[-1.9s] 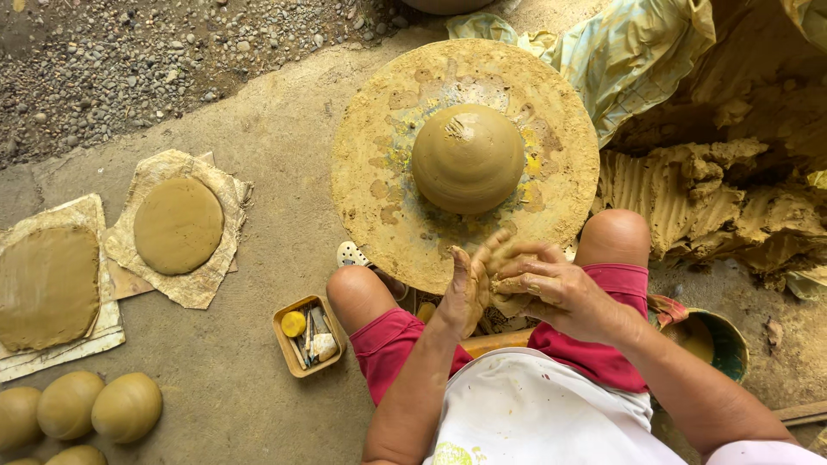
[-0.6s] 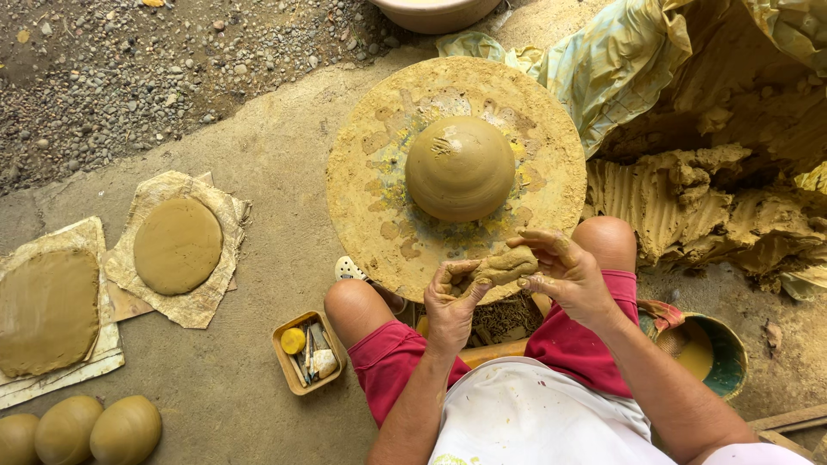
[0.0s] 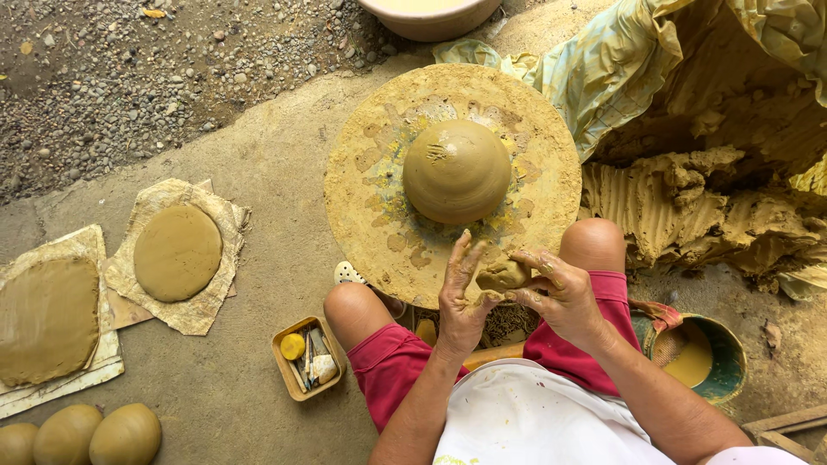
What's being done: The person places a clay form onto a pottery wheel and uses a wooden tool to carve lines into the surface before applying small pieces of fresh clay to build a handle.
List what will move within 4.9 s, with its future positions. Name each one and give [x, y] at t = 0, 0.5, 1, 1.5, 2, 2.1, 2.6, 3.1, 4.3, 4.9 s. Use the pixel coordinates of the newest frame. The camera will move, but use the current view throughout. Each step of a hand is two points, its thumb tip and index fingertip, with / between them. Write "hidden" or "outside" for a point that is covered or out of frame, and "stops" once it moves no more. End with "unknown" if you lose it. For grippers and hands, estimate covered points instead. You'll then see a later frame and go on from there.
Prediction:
small lump of clay: [503, 275] [493, 273] [499, 274] [495, 273] [498, 277] [498, 279] [505, 267] [454, 159] [453, 154] [325, 187]
left hand: [500, 289]/[485, 255] [491, 295]/[467, 245] [485, 286]/[472, 245] [487, 286]/[469, 247] [482, 287]/[473, 247] [486, 290]/[480, 253] [473, 277]/[468, 249] [512, 346]/[492, 297] [465, 178]/[443, 128] [317, 187]/[323, 179]
right hand: [512, 293]/[512, 255] [507, 298]/[516, 274] [508, 299]/[507, 261] [510, 306]/[509, 258] [531, 286]/[518, 258] [533, 274]/[515, 260] [522, 284]/[515, 249] [463, 174]/[455, 142] [485, 139]/[485, 131] [532, 352]/[510, 348]

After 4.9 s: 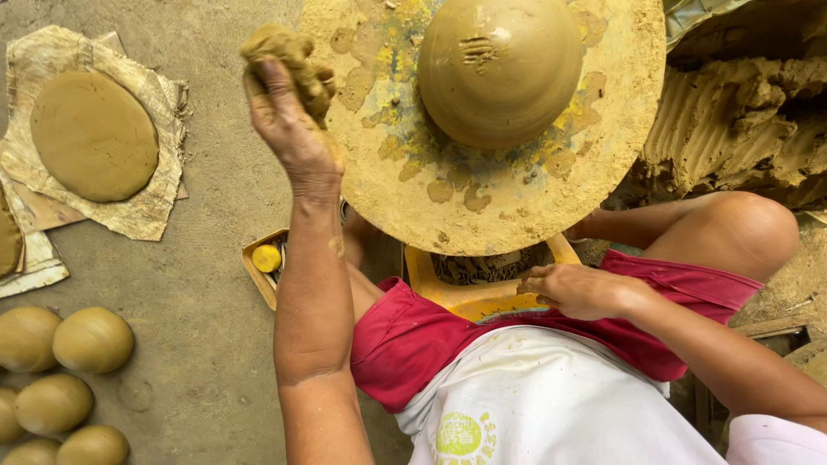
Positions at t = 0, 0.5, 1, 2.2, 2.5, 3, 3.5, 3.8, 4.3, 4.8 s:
small lump of clay: [287, 67] [250, 124] [383, 89] [391, 81] [367, 99] [363, 86] [365, 70] [384, 58] [373, 45] [383, 38]
thin wooden carving tool: hidden hidden hidden [616, 185] [652, 166] [650, 188] [720, 157] [731, 91] [596, 87] [565, 74]
left hand: [275, 71]/[280, 50] [233, 130]/[243, 106] [366, 87]/[377, 63] [371, 54]/[383, 47] [362, 77]/[348, 90] [356, 63]/[349, 69] [359, 44]/[356, 50] [390, 45]/[373, 26] [384, 27]/[370, 16] [400, 32]/[384, 18]
right hand: [544, 289]/[519, 281] [487, 223]/[487, 223] [490, 206]/[484, 204] [576, 186]/[567, 177] [631, 174]/[614, 161] [609, 192]/[595, 175] [751, 171]/[737, 88] [730, 100]/[707, 65] [565, 82]/[559, 61] [539, 73]/[531, 55]

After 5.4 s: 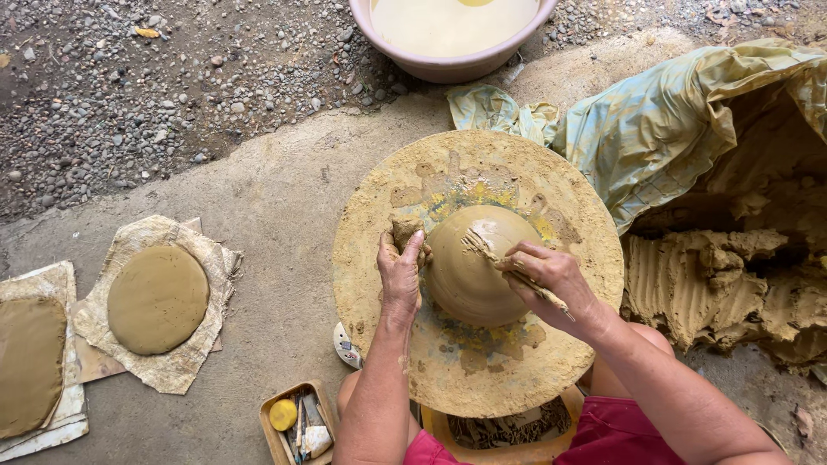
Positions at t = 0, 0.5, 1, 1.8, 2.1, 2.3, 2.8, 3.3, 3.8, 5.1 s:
thin wooden carving tool: [527, 282] [527, 287] [526, 280] [537, 278] [528, 251] [527, 249] [509, 208] [521, 192] [543, 203] [547, 345]
right hand: [512, 278]/[502, 268] [510, 282]/[499, 273] [512, 277]/[503, 267] [514, 268]/[508, 263] [509, 251]/[503, 246] [510, 252]/[503, 247] [494, 223]/[494, 223] [503, 214]/[500, 225] [529, 226]/[521, 231] [509, 308]/[518, 312]

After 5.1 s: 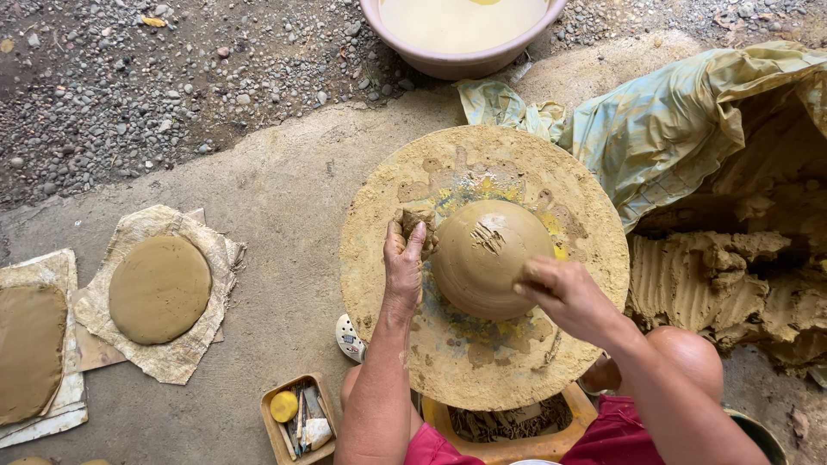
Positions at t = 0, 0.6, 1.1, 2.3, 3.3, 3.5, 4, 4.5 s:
small lump of clay: [415, 225] [419, 224] [420, 225] [416, 227] [421, 227] [417, 226] [400, 224] [379, 216]
thin wooden carving tool: [556, 336] [556, 336] [568, 314] [589, 278] [552, 263] [611, 248] [577, 300] [577, 300]
left hand: [421, 225]/[405, 211] [425, 221]/[424, 209] [424, 219]/[422, 209] [421, 221]/[415, 208] [425, 223]/[415, 209] [417, 223]/[410, 208] [395, 213]/[389, 204] [426, 207]/[429, 203]
right hand: [518, 293]/[527, 298] [680, 339]/[678, 328] [549, 330]/[565, 321] [551, 268]/[551, 263] [529, 248]/[534, 255] [573, 243]/[579, 253] [606, 278]/[615, 274] [733, 400]/[735, 395]

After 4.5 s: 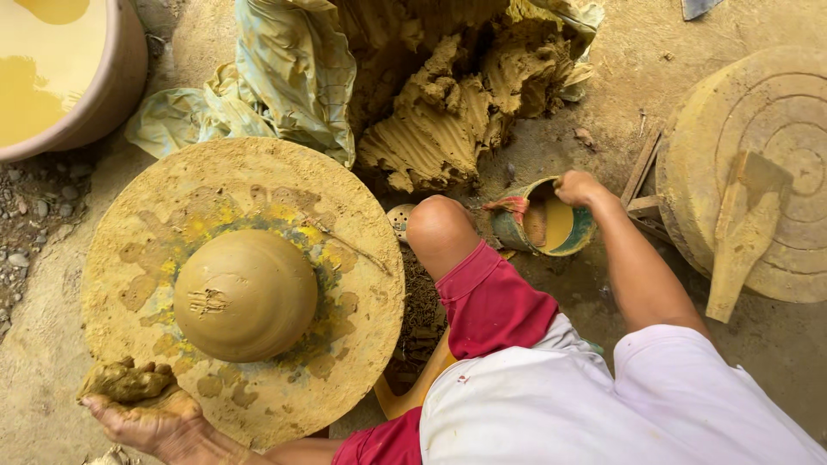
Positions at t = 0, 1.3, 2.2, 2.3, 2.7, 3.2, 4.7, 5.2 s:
small lump of clay: [127, 384] [148, 372] [214, 300] [234, 291] [224, 298] [229, 295] [245, 300] [239, 308]
left hand: [166, 325]/[176, 310] [150, 364]/[140, 354] [214, 306]/[188, 284] [231, 296]/[209, 276] [224, 318]/[173, 282] [230, 302]/[205, 281] [229, 295]/[231, 275] [231, 303]/[228, 279]
right hand: [548, 190]/[549, 182] [230, 304]/[222, 307] [252, 308]/[210, 284] [263, 302]/[224, 277] [266, 305]/[229, 268] [261, 302]/[223, 288] [276, 288]/[242, 252] [277, 286]/[247, 265]

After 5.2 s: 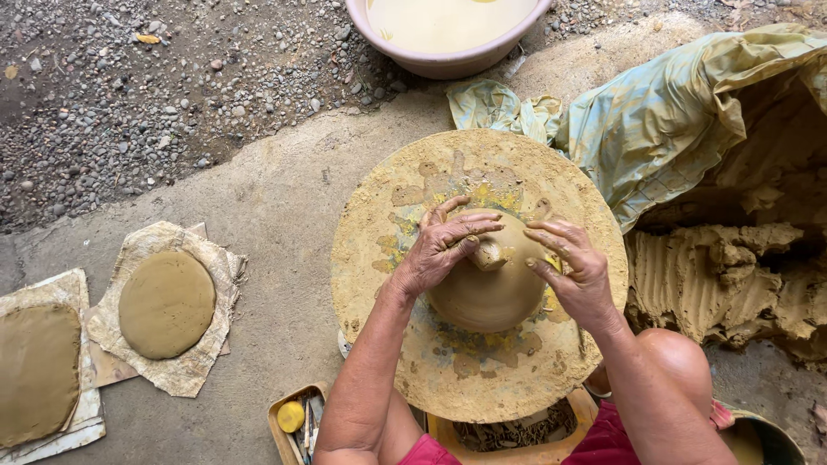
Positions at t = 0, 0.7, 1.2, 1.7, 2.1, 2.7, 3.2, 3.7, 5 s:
small lump of clay: [486, 252] [472, 241] [472, 241] [478, 251] [473, 252] [474, 249] [472, 250] [473, 247] [474, 240]
left hand: [482, 244]/[495, 227] [369, 277]/[340, 269] [361, 238]/[338, 238] [484, 269]/[478, 236] [475, 266]/[470, 236] [470, 271]/[476, 239] [489, 272]/[472, 237] [476, 273]/[468, 229] [465, 291]/[458, 245]
right hand: [526, 263]/[528, 232] [539, 244]/[541, 226] [518, 268]/[519, 225] [492, 265]/[484, 240] [488, 265]/[480, 242] [487, 270]/[482, 243] [501, 266]/[479, 242] [514, 261]/[483, 241] [497, 300]/[495, 258]

